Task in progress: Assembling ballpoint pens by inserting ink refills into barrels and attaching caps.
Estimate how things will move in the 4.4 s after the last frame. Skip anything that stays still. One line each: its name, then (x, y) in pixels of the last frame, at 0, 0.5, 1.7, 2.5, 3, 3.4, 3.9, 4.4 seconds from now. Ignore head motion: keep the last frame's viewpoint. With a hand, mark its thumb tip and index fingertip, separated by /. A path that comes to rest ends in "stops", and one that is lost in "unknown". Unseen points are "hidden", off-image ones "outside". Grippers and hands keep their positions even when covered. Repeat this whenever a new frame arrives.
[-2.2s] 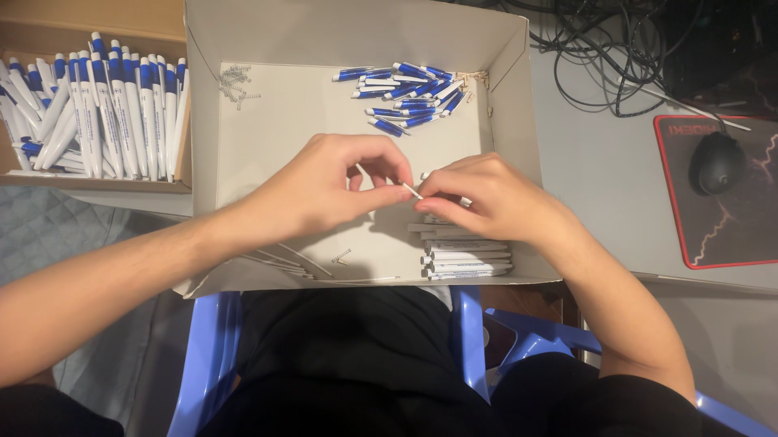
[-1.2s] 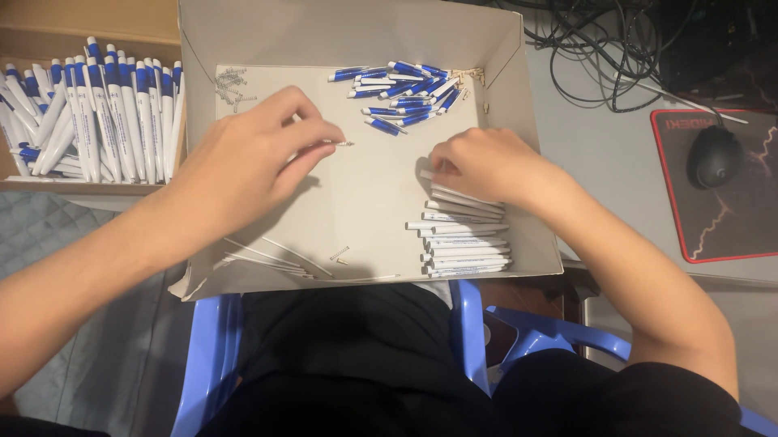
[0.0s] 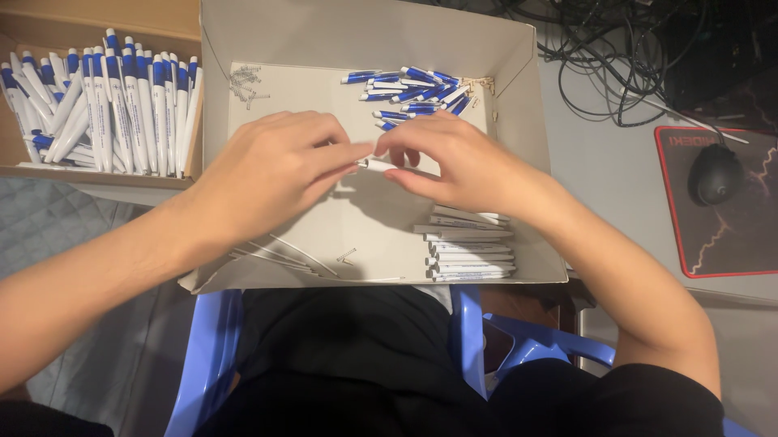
white pen barrel: (384, 166) (390, 171) (403, 175) hidden hidden (410, 177) stops
small metal pen part: hidden hidden hidden hidden hidden (438, 154) (415, 173) (409, 177)
left hand: (350, 165)/(367, 154) (276, 33)/(277, 27) (389, 170)/(403, 166) (391, 171)/(379, 175) (388, 169)/(376, 177) (401, 182)/(393, 173) (403, 182)/(392, 180) (403, 184)/(385, 183)
right hand: (386, 176)/(374, 161) (391, 171)/(389, 164) (398, 189)/(417, 188) (501, 104)/(495, 108) (478, 123)/(481, 117) (450, 154)/(445, 158) (423, 178)/(421, 174) (421, 180)/(424, 179)

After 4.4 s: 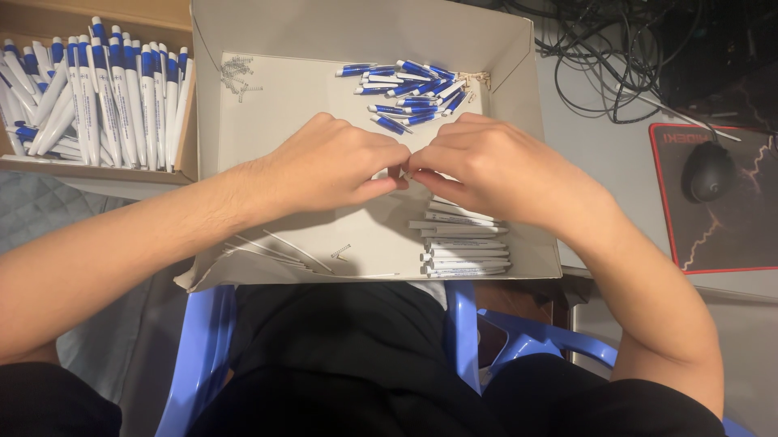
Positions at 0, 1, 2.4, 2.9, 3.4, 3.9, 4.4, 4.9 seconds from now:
white pen barrel: (402, 176) (394, 182) (392, 181) (392, 185) (391, 187) (390, 189) (405, 158) (415, 174)
blue pen cap with white clicker: (390, 124) (394, 126) (381, 151) (394, 170) (394, 173) (392, 175) (365, 149) (353, 175)
left hand: (399, 178)/(382, 177) (365, 122)/(365, 120) (370, 152)/(378, 142) (372, 170)/(381, 161) (375, 173)/(380, 162) (382, 184)/(376, 168) (363, 160)/(365, 144) (356, 183)/(368, 167)
right hand: (417, 174)/(421, 173) (407, 182)/(393, 175) (404, 177)/(391, 182) (403, 176)/(393, 187) (405, 179)/(385, 181) (401, 184)/(390, 191) (403, 171)/(414, 169) (401, 179)/(392, 179)

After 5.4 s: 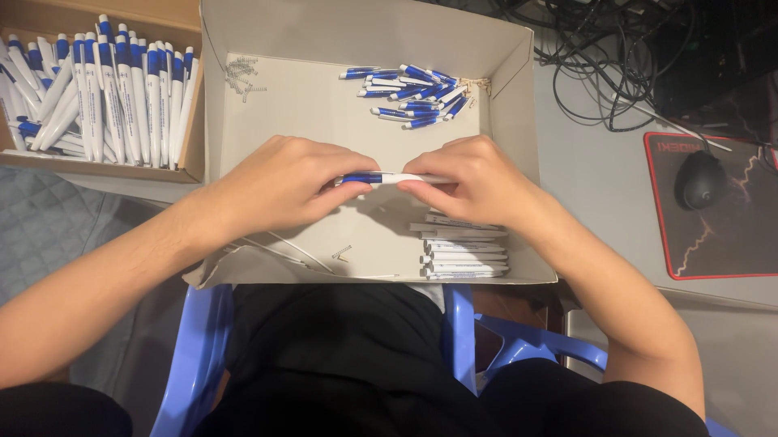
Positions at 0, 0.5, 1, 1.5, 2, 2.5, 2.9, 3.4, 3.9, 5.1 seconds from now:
white pen barrel: (419, 178) (418, 178) (405, 153) (404, 168) (403, 172) stops
blue pen cap with white clicker: (360, 178) (362, 178) (333, 157) (340, 167) (336, 171) stops
left hand: (365, 187)/(376, 178) (370, 187)/(381, 177) (353, 165)/(344, 165) (351, 171)/(343, 180) (358, 188)/(360, 168) (355, 180)/(356, 177) (358, 189)/(360, 178) (354, 183)/(354, 168) stops
right hand: (405, 180)/(398, 180) (403, 180)/(396, 177) (439, 174)/(421, 138) (452, 181)/(439, 166) (456, 174)/(440, 177) (449, 180)/(437, 171) (452, 179)/(442, 179) (449, 183)/(438, 180) (454, 179)/(443, 182) (452, 176)/(442, 187)

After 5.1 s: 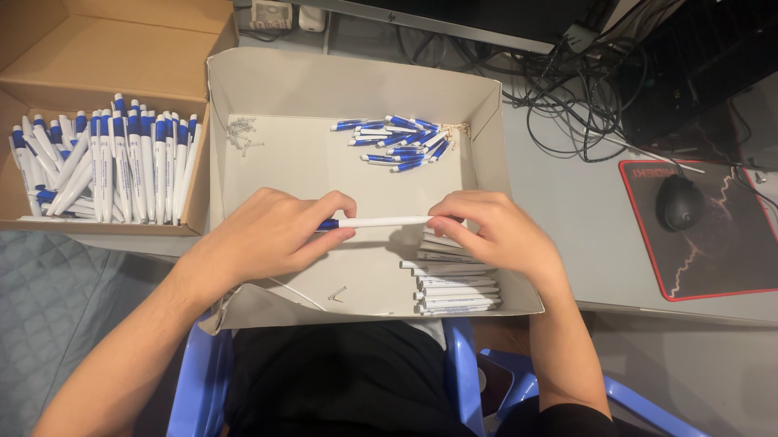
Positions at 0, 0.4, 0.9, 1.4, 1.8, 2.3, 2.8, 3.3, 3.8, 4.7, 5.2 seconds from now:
blue pen cap with white clicker: (327, 225) (330, 223) (326, 224) (332, 221) (325, 227) (326, 224) (325, 224) (328, 225) (326, 227) (330, 232) (311, 212)
left hand: (345, 232)/(342, 220) (344, 226)/(340, 225) (342, 231)/(344, 216) (342, 224)/(340, 224) (347, 237)/(343, 222) (344, 233)/(337, 224) (345, 236)/(345, 217) (346, 235)/(340, 225) (348, 238)/(346, 222) (349, 240)/(335, 234) (343, 226)/(346, 216)
right hand: (435, 218)/(427, 228) (434, 226)/(424, 225) (434, 220)/(427, 233) (434, 226)/(423, 224) (433, 219)/(425, 230) (434, 230)/(424, 222) (433, 222)/(427, 237) (429, 235)/(421, 225) (429, 224)/(422, 236) (422, 235)/(427, 248) (426, 233)/(434, 246)

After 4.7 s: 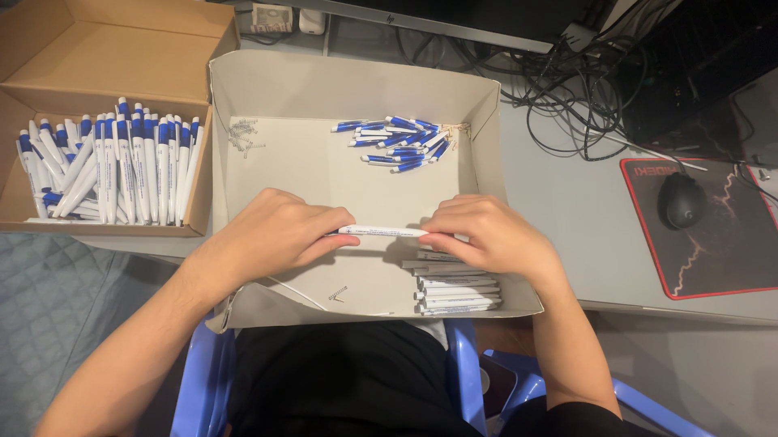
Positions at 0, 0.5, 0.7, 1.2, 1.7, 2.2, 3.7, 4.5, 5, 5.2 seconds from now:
white pen barrel: (387, 231) (377, 224) (314, 181) (137, 156) hidden hidden hidden hidden hidden hidden
blue pen cap with white clicker: (331, 232) (311, 212) (220, 171) (106, 81) hidden hidden hidden hidden hidden hidden
thin white ink refill: (297, 293) (297, 293) (297, 293) (297, 293) (297, 293) (306, 297) (390, 230) (412, 226) (412, 241) (417, 233)
small metal spring: (339, 290) (339, 290) (339, 290) (339, 290) (339, 290) (339, 290) (339, 290) (339, 290) (362, 258) (372, 243)
left hand: (349, 239)/(336, 233) (343, 225)/(346, 215) (270, 190)/(260, 171) (120, 98)/(104, 146) (208, 148)/(176, 142) (290, 294)/(296, 288) (363, 236)/(356, 232) (348, 252)/(348, 244) (335, 284)/(332, 272) (332, 273)/(327, 270)
right hand: (421, 234)/(427, 246) (426, 232)/(433, 244) (425, 237)/(421, 236) (424, 235)/(423, 236) (424, 235)/(424, 238) (431, 235)/(428, 234) (429, 241)/(429, 239) (434, 230)/(414, 226) (434, 234)/(427, 237) (440, 233)/(444, 236)

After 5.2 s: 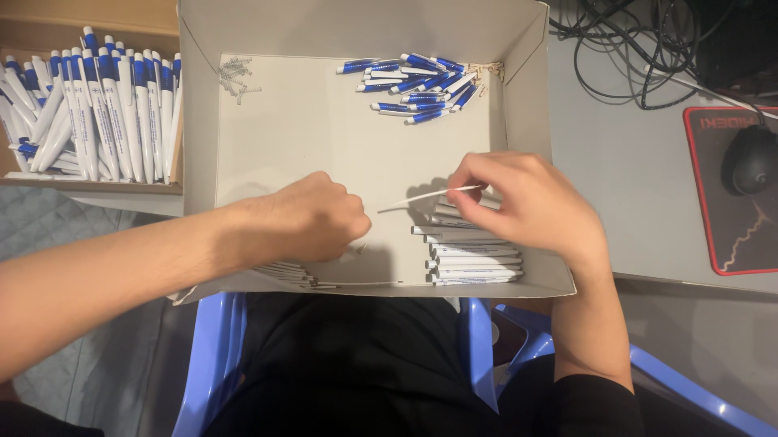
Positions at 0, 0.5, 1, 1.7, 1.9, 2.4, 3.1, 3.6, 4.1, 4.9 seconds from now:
thin white ink refill: (430, 195) (470, 183) (476, 173) (458, 180) (457, 181) (471, 163) (493, 170) (486, 163) (494, 157) (490, 169)
small metal spring: (378, 206) (418, 150) (457, 146) (456, 167) (455, 168) (454, 160) (467, 149) (451, 147) (461, 137) (442, 166)
white pen barrel: hidden hidden hidden hidden hidden hidden hidden hidden (475, 233) (353, 167)
left hand: (338, 232)/(332, 230) (407, 159)/(414, 152) (453, 154)/(447, 153) (450, 174)/(449, 177) (451, 176)/(448, 178) (452, 173)/(444, 169) (406, 237)/(414, 217) (437, 220)/(447, 229) (456, 225)/(468, 226) (360, 182)/(367, 174)
right hand: (457, 196)/(462, 200) (475, 195)/(498, 199) (460, 184)/(451, 189) (452, 199)/(448, 196) (451, 199)/(452, 199) (462, 170)/(459, 162) (478, 168)/(503, 172) (475, 160)/(468, 149) (481, 155)/(475, 141) (473, 170)/(465, 167)

